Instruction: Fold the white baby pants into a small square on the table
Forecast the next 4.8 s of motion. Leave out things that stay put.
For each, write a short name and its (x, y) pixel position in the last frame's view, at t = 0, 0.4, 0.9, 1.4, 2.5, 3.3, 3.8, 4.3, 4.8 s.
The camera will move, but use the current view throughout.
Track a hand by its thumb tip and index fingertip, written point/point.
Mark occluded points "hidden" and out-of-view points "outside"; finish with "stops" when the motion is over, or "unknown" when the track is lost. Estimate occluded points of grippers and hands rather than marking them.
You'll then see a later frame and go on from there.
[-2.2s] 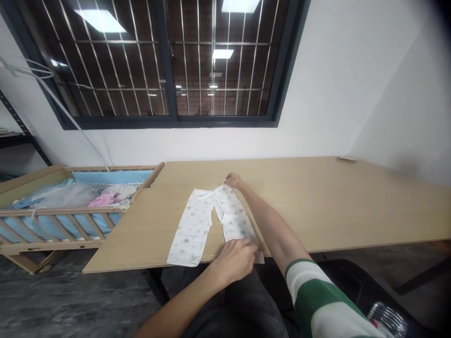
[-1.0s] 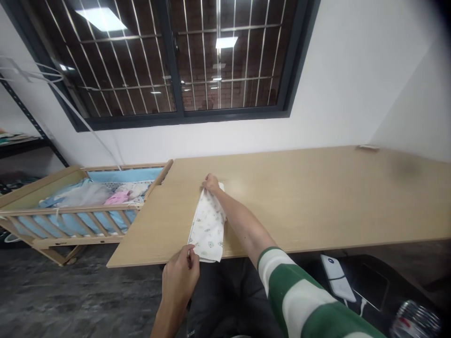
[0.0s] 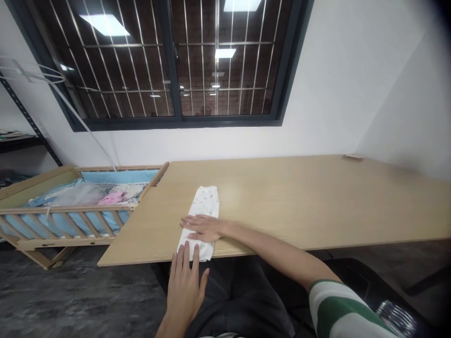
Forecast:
white patterned baby pants: (202, 218) (202, 218) (202, 218) (211, 221) (214, 210) (213, 212) (213, 212) (212, 210) (217, 230)
left hand: (203, 266)/(198, 246) (199, 262)/(198, 245) (206, 259)/(208, 246) (191, 259)/(203, 253) (205, 192)/(206, 192) (223, 238)/(216, 224) (222, 238)/(216, 223) (205, 227)/(208, 225) (206, 249)/(208, 252)
right hand: (188, 237)/(180, 224) (201, 201)/(200, 193) (212, 198)/(207, 189) (218, 260)/(210, 252) (219, 193)/(216, 190) (201, 215)/(196, 207) (205, 201)/(202, 193) (219, 225)/(216, 217) (235, 260)/(222, 245)

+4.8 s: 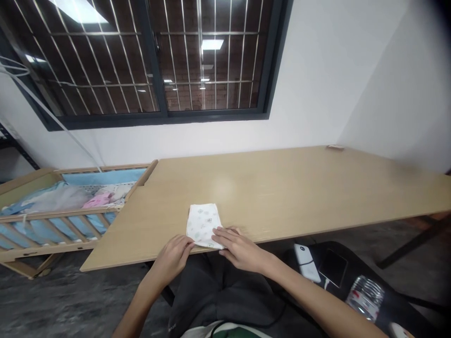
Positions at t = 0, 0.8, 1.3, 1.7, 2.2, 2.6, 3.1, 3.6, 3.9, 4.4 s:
white patterned baby pants: (204, 225) (204, 213) (203, 213) (203, 213) (206, 210) (204, 201) (205, 210) stops
left hand: (193, 244)/(195, 247) (189, 212)/(188, 205) (214, 218)/(204, 206) (204, 226)/(193, 211) (193, 215)/(197, 209) (196, 209)/(192, 201) (201, 217)/(194, 215) (221, 232)/(208, 224) (220, 231)/(208, 217) (200, 215)/(191, 215)
right hand: (222, 253)/(209, 239) (217, 205)/(216, 202) (206, 221)/(200, 207) (215, 217)/(211, 204) (219, 215)/(209, 203) (214, 195)/(212, 185) (206, 198)/(207, 189) (197, 221)/(188, 215) (202, 208)/(196, 200) (206, 198)/(205, 190)

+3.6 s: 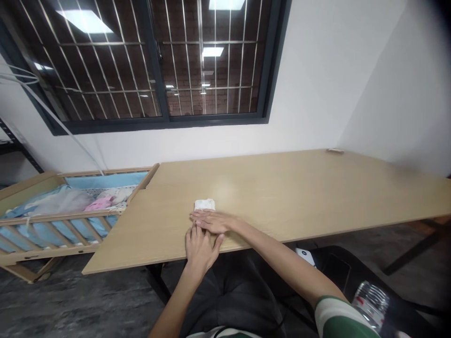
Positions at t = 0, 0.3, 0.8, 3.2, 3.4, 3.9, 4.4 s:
white patterned baby pants: hidden hidden hidden (163, 259) (196, 228) (210, 220) (210, 223)
left hand: (220, 235)/(208, 227) (220, 234)/(208, 219) (200, 218)/(191, 218) (95, 233)/(96, 227) (145, 193)/(141, 188) (188, 194)/(188, 197) (196, 204)/(197, 201)
right hand: (197, 224)/(188, 218) (202, 211)/(196, 203) (206, 201)/(205, 193) (221, 212)/(208, 203) (235, 183)/(227, 173) (230, 191)/(227, 186) (227, 199)/(223, 200)

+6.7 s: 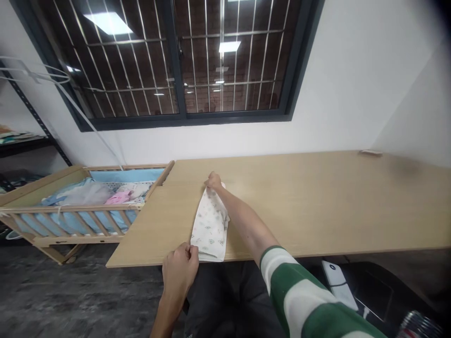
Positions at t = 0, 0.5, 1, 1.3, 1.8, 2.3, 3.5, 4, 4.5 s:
white patterned baby pants: (211, 223) (211, 224) (213, 223) (213, 223) (213, 223) (218, 220) (226, 218) (221, 213) (223, 214)
left hand: (189, 247)/(191, 259) (193, 249)/(190, 253) (214, 272)/(214, 253) (212, 272)/(215, 251) (222, 271)/(221, 251) (204, 261)/(211, 254) (211, 196)/(213, 193) (216, 195)/(217, 193) (230, 245)/(219, 234)
right hand: (208, 184)/(209, 178) (201, 188)/(200, 183) (197, 243)/(188, 231) (204, 208)/(202, 198) (211, 192)/(209, 185) (214, 246)/(210, 239) (234, 198)/(228, 196) (228, 195)/(225, 191) (208, 231)/(199, 221)

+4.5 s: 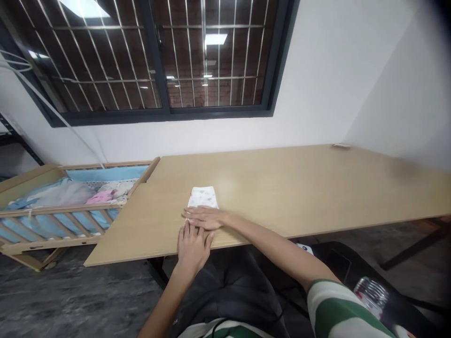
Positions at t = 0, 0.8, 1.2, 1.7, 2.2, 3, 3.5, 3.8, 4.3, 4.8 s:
white patterned baby pants: (203, 203) (203, 203) (202, 204) (204, 206) (204, 201) (203, 203) (204, 203) (205, 199) (206, 207) (207, 213)
left hand: (210, 232)/(201, 224) (206, 231)/(201, 218) (192, 218)/(194, 220) (192, 218)/(193, 216) (191, 197)/(190, 191) (206, 208)/(196, 196) (204, 214)/(198, 200) (194, 206)/(199, 199) (200, 212)/(193, 202) (212, 224)/(205, 212)
right hand: (190, 221)/(182, 213) (200, 192)/(199, 182) (211, 220)/(210, 217) (217, 212)/(215, 213) (212, 190)/(212, 187) (209, 203)/(207, 193) (211, 211)/(208, 194) (215, 202)/(209, 192) (206, 192)/(207, 183) (201, 201)/(197, 193)

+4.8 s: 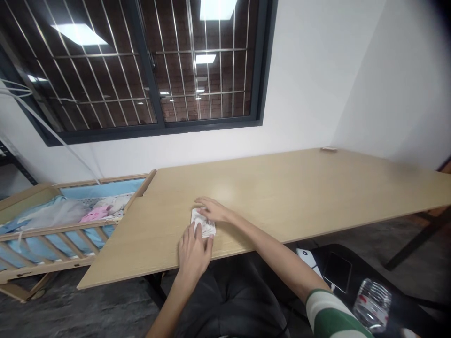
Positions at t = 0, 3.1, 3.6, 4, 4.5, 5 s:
white patterned baby pants: hidden (110, 337) (110, 332) (153, 277) (207, 218) (206, 223)
right hand: (197, 211)/(193, 204) outside/(113, 332) (153, 292)/(145, 289) (208, 226)/(193, 216) (228, 179)/(225, 180) (222, 191)/(219, 190)

